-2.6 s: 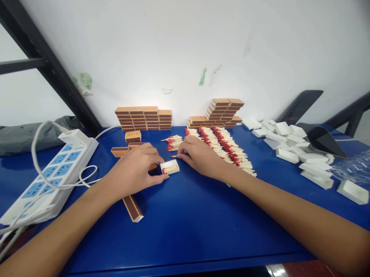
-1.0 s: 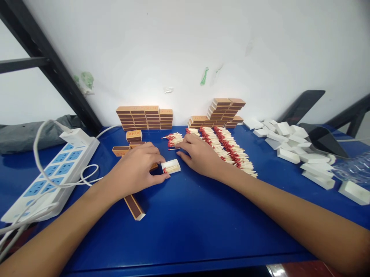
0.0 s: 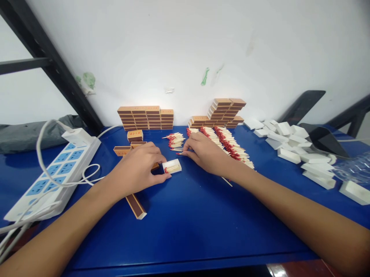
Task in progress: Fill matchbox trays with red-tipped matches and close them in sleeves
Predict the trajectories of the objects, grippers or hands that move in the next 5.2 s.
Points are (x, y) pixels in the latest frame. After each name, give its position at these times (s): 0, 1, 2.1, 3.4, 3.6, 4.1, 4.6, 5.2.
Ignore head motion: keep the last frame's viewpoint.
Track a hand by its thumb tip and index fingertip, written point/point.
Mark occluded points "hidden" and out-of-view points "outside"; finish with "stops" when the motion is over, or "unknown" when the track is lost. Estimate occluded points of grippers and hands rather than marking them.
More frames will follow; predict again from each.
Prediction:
red-tipped match: (181, 153) (172, 167) hidden hidden hidden hidden hidden hidden
right hand: (184, 151)/(186, 155) (175, 164)/(176, 167) (178, 152)/(181, 153) (182, 151)/(184, 156) (182, 153)/(184, 159) (180, 149)/(178, 150) (182, 149)/(183, 153) (181, 147)/(176, 149)

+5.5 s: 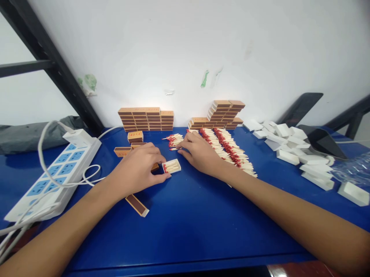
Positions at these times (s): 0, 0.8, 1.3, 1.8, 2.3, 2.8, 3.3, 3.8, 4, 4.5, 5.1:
red-tipped match: (175, 149) (177, 155) (171, 164) hidden hidden hidden hidden hidden hidden hidden hidden
red-tipped match: hidden (177, 150) (177, 150) (177, 150) (177, 150) (178, 150) (177, 152) (176, 154) (171, 166) hidden hidden
red-tipped match: hidden hidden hidden hidden hidden hidden hidden hidden hidden (179, 149) (171, 165)
right hand: (180, 149)/(177, 151) (180, 151)/(182, 155) (173, 159)/(174, 164) (180, 149)/(176, 149) (181, 146)/(177, 148) (181, 147)/(182, 151) (180, 150)/(181, 153) (179, 151)/(180, 156) (174, 163)/(176, 168) (184, 147)/(184, 150) (173, 163)/(174, 166)

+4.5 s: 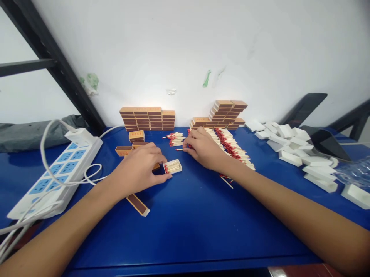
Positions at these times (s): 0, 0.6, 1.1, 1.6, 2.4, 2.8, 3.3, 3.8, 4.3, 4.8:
red-tipped match: (180, 149) (172, 165) hidden hidden hidden hidden hidden hidden hidden hidden
red-tipped match: hidden hidden hidden (177, 154) (172, 166) hidden hidden hidden hidden hidden
right hand: (185, 147)/(185, 150) (174, 163)/(175, 166) (181, 148)/(177, 148) (180, 150)/(183, 154) (177, 161)/(177, 164) (176, 163)/(173, 167) (177, 160)/(175, 164) (182, 147)/(178, 148) (181, 148)/(178, 149) (182, 152)/(184, 155)

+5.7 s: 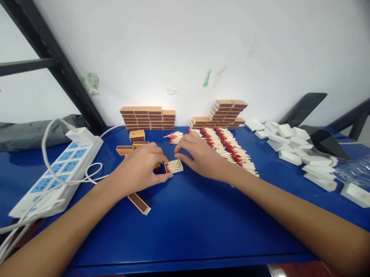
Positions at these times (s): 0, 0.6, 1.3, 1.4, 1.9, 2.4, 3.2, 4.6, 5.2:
red-tipped match: hidden (178, 151) (179, 154) (179, 154) (180, 156) (172, 165) hidden hidden hidden
red-tipped match: hidden hidden hidden hidden hidden hidden (179, 150) (174, 165) hidden
right hand: (177, 154)/(176, 155) (182, 148)/(181, 148) (180, 152)/(183, 153) (180, 152)/(183, 154) (181, 155)/(184, 154) (176, 163)/(178, 165) (183, 149)/(182, 149) (180, 163)/(181, 166) (177, 163)/(173, 169)

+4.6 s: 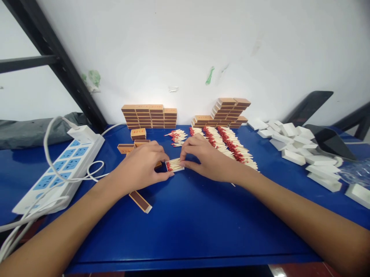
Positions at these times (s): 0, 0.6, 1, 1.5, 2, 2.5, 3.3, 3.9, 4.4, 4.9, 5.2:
white matchbox tray: (175, 165) (174, 166) (174, 166) (174, 166) (173, 165) (178, 158) (179, 158) (180, 155) (183, 157) (179, 152) hidden
orange printed matchbox sleeve: (158, 164) (158, 164) (158, 164) (158, 164) (158, 164) (154, 164) (164, 157) (165, 155) (169, 158) (172, 152) (172, 150)
left hand: (172, 172)/(168, 166) (173, 172)/(167, 166) (173, 173)/(167, 166) (172, 172)/(168, 166) (167, 167)/(163, 154) (158, 170)/(154, 162) (167, 163)/(166, 154) (167, 163)/(168, 152) (171, 166)/(172, 154) (174, 159)/(172, 150) (172, 158)/(173, 147)
right hand: (182, 162)/(182, 164) (179, 161)/(174, 168) (179, 162)/(174, 168) (175, 165)/(174, 166) (177, 167)/(175, 158) (180, 165)/(182, 158) (181, 166)/(181, 159) (180, 162)/(179, 152) (180, 158)/(181, 155) (173, 160)/(166, 141) (172, 164)/(170, 138)

